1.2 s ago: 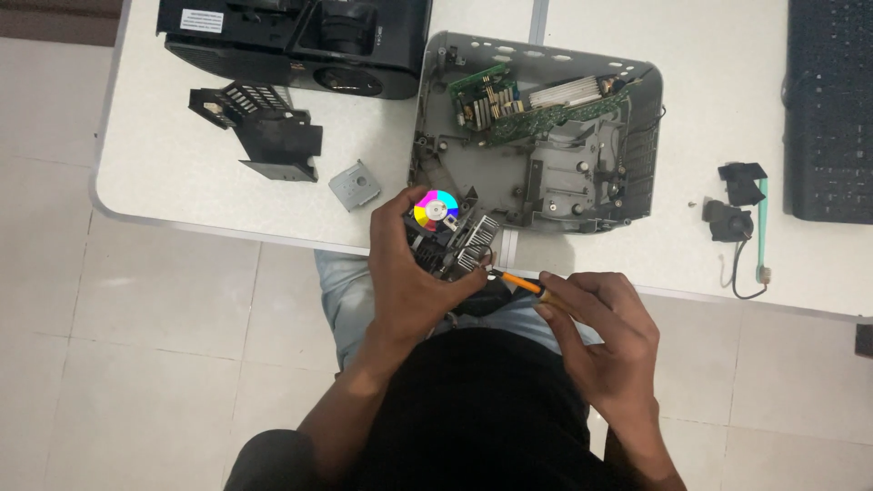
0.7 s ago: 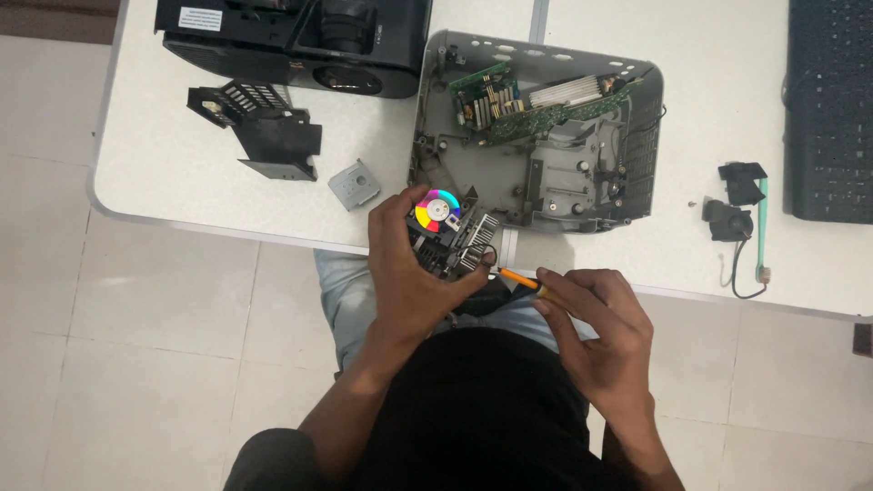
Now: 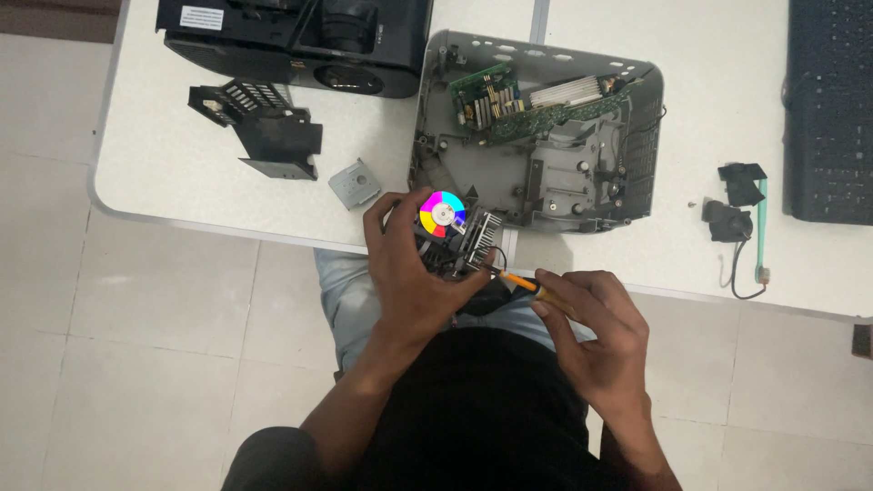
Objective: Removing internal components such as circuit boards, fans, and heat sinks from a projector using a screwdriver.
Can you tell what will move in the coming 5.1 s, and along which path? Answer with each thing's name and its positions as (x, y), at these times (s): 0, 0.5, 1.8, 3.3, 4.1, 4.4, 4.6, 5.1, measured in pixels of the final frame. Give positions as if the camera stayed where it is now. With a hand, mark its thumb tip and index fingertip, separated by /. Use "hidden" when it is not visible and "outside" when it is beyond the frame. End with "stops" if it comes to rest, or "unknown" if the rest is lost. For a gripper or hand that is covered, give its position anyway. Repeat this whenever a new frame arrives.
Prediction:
optical assembly with color wheel and heat sink: (452, 239) (453, 239) (463, 241) (472, 237) (475, 240) stops
orange screwdriver: (537, 289) (536, 292) (537, 311) (531, 319) (528, 324) (527, 329) (534, 319) (531, 326)
left hand: (491, 254)/(425, 192) (494, 254)/(428, 191) (497, 270)/(452, 195) (507, 275)/(476, 195) (504, 274)/(483, 192) (506, 276)/(487, 191) stops
right hand: (537, 302)/(543, 273) (537, 303)/(543, 276) (538, 315)/(540, 304) (513, 331)/(536, 314) (540, 323)/(526, 319) (548, 313)/(508, 334) (527, 329)/(534, 312) (535, 331)/(530, 321)

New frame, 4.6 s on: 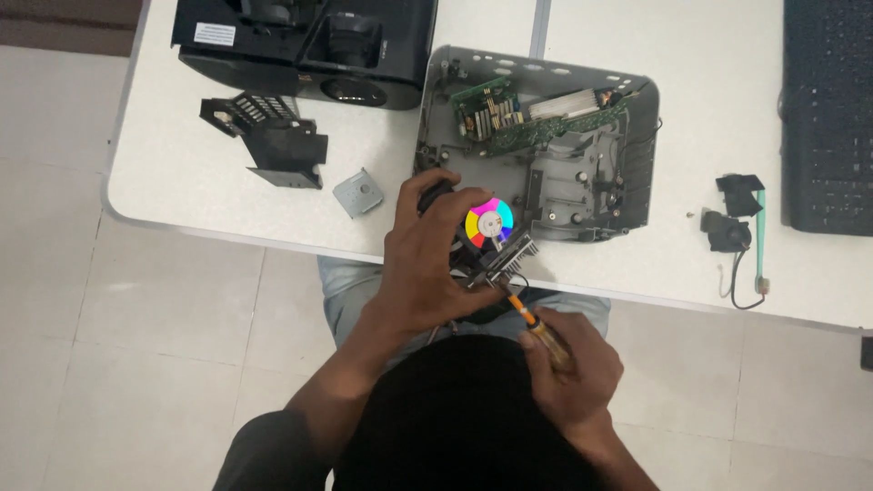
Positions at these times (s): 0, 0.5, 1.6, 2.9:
orange screwdriver: (535, 323) (531, 330) (525, 335) (514, 330)
left hand: (505, 278)/(486, 196) (511, 280)/(488, 199) (504, 277)/(480, 186) (496, 276)/(465, 181)
right hand: (528, 333)/(534, 316) (535, 335)/(531, 326) (516, 351)/(529, 326) (520, 340)/(509, 313)

